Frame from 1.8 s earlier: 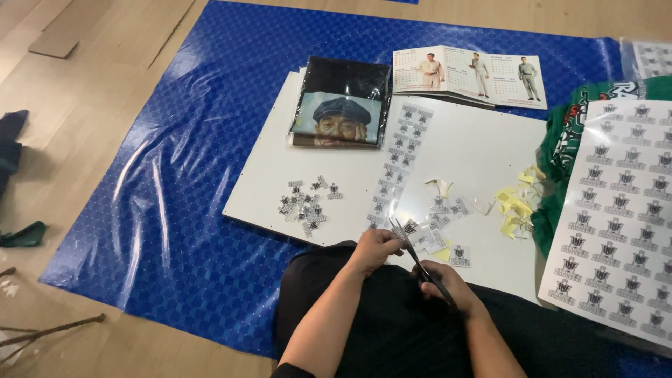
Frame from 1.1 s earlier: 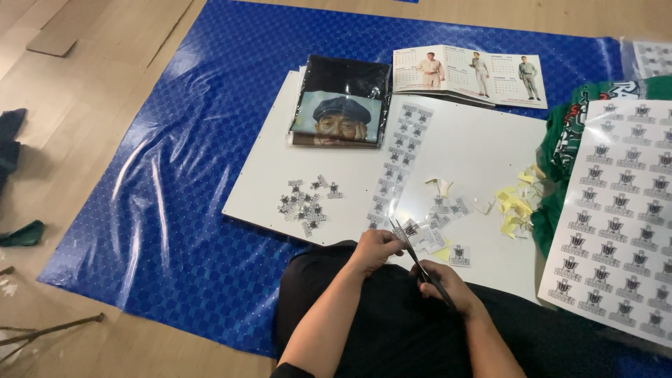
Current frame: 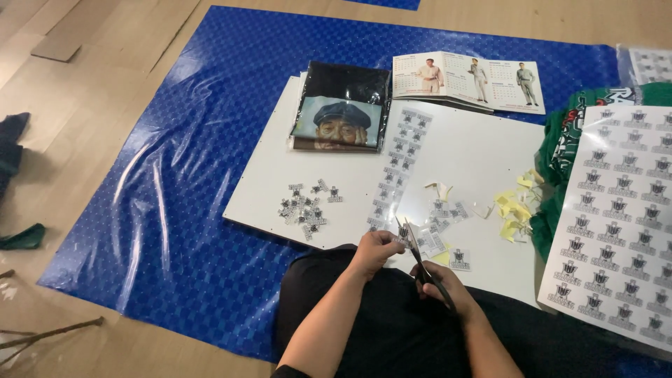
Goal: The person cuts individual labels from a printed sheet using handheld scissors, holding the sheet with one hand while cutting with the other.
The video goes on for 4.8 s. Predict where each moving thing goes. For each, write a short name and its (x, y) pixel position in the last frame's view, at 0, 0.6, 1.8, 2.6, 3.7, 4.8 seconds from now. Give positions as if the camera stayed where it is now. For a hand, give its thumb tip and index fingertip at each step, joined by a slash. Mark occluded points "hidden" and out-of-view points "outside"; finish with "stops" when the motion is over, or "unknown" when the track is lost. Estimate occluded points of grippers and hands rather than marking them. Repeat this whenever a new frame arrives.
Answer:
small printed label piece: (403, 235) (405, 237) (408, 250) (409, 250) (408, 249) (402, 248)
left hand: (401, 248)/(401, 249) (399, 243)/(401, 246) (409, 260)/(409, 258) (410, 263)/(411, 259) (406, 261)/(408, 260) (402, 245)/(399, 253)

